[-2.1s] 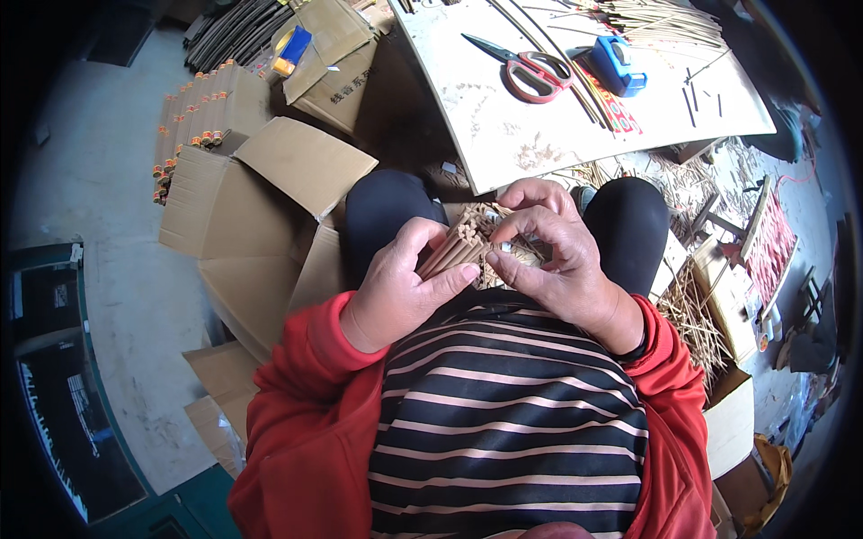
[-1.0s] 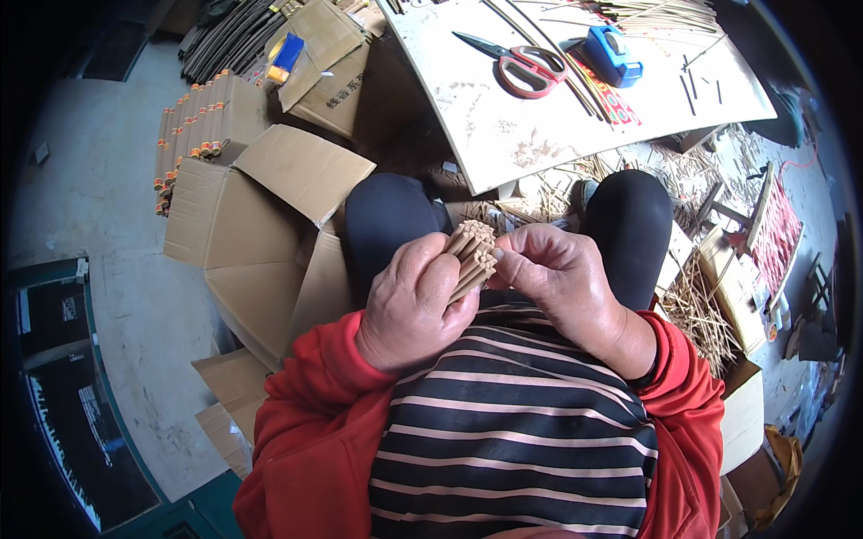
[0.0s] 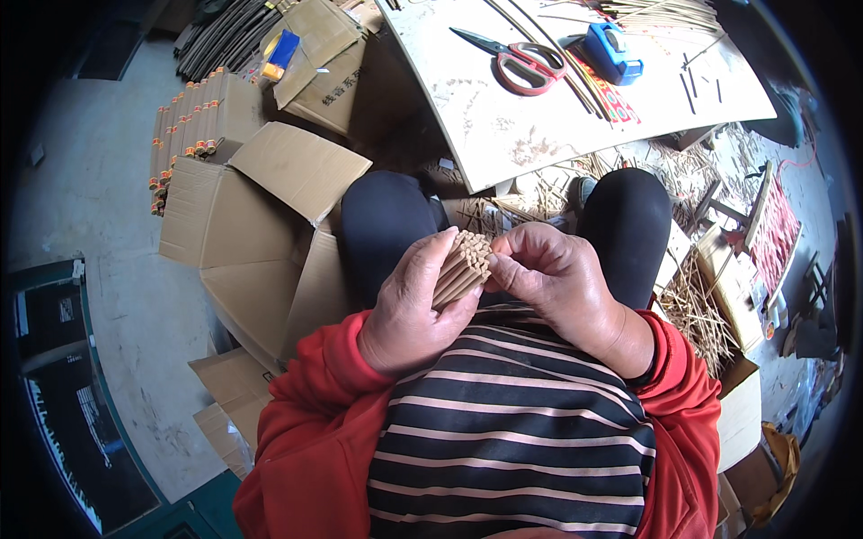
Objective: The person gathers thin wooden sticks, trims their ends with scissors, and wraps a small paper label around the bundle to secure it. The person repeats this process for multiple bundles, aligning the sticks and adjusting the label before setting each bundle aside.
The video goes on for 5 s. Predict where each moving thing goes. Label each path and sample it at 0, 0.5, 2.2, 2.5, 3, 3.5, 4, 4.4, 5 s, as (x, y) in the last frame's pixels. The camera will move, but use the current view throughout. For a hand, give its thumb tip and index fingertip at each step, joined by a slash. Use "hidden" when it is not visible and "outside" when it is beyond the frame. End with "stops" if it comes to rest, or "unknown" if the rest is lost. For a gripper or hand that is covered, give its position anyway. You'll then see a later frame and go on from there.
left hand: (468, 288)/(454, 228) (465, 287)/(458, 231) (475, 275)/(468, 226) (478, 275)/(476, 231) (474, 273)/(479, 249) (475, 274)/(475, 239) (473, 279)/(467, 227) (475, 277)/(471, 225) (475, 274)/(475, 223)

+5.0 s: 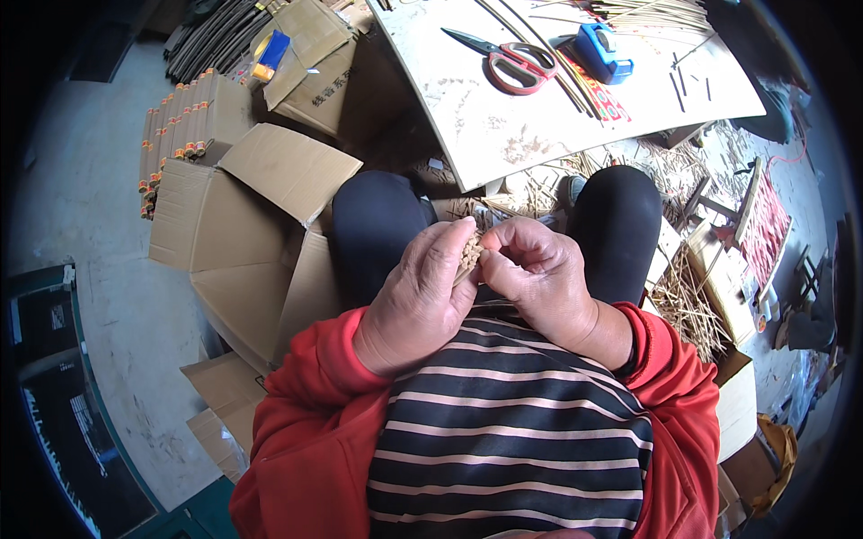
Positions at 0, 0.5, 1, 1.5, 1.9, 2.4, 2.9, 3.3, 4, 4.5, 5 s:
bundle of thin brown sticks: (468, 255) (439, 242) (249, 72) (387, 133) (425, 111) (418, 122) (422, 129) (411, 128) (397, 129) (389, 137) (379, 148)
left hand: (470, 272)/(470, 220) (449, 256)/(439, 198) unknown
right hand: (483, 258)/(481, 254) (485, 234)/(479, 220) (364, 186)/(371, 97) (439, 225)/(449, 206) (456, 153)/(479, 130) (435, 172)/(452, 150) (442, 167)/(460, 143) (414, 151)/(420, 128) (398, 162)/(409, 141) (397, 170)/(407, 149) (400, 171)/(418, 137)

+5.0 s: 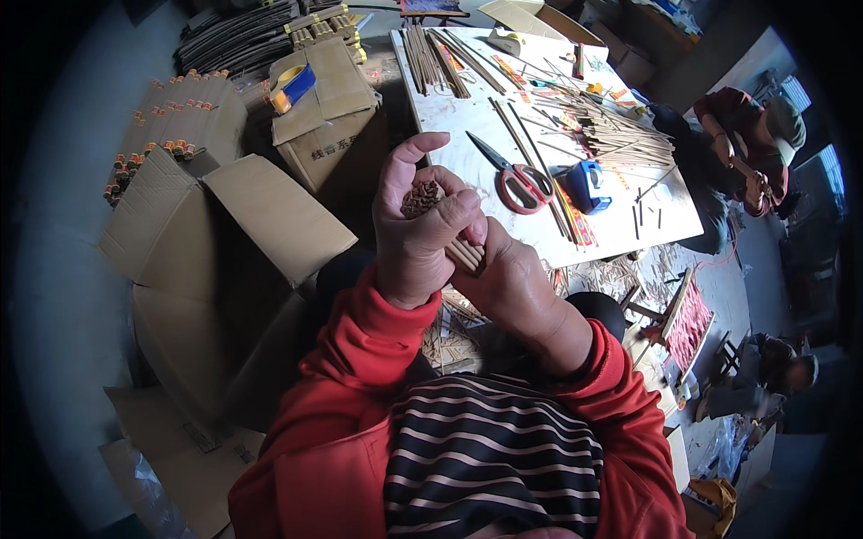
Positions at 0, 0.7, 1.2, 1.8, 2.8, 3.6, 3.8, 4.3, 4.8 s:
bundle of thin brown sticks: (458, 245) (474, 261) (481, 275) (496, 282) (586, 305) (439, 383) (457, 340) (465, 316) (461, 315)
red and yellow paper label: hidden hidden hidden hidden (579, 213) (579, 213) (579, 213) (578, 197) (588, 194)
left hand: (470, 197)/(446, 136) (540, 301)/(481, 209) (506, 226)/(489, 193) (529, 223)/(516, 173) (640, 342)/(623, 306) (496, 358)/(488, 335) (501, 337)/(492, 325) (499, 325)/(490, 320) (499, 324)/(487, 317)
right hand: (450, 265)/(473, 241) (481, 279)/(502, 268) (471, 303)/(480, 271) (477, 306)/(483, 275) (518, 322)/(520, 259) (576, 226)/(576, 223) (568, 219)/(573, 217) (571, 214)/(576, 215) (577, 209)/(577, 204)

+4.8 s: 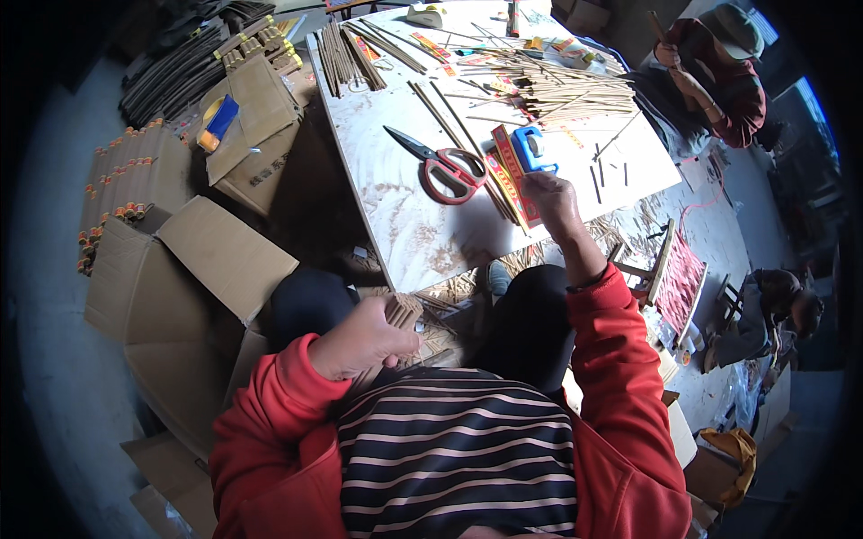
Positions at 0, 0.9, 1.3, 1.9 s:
bundle of thin brown sticks: (384, 337) (366, 372) (386, 374) (387, 368)
red and yellow paper label: (515, 172) (463, 362) (445, 373) (428, 397)
left hand: (425, 340)/(413, 334) (416, 360)/(412, 324) (441, 369)/(443, 347) (441, 361)/(437, 330)
right hand: (521, 184)/(521, 179) (446, 312)/(454, 300) (471, 339)/(447, 284) (451, 362)/(448, 362)

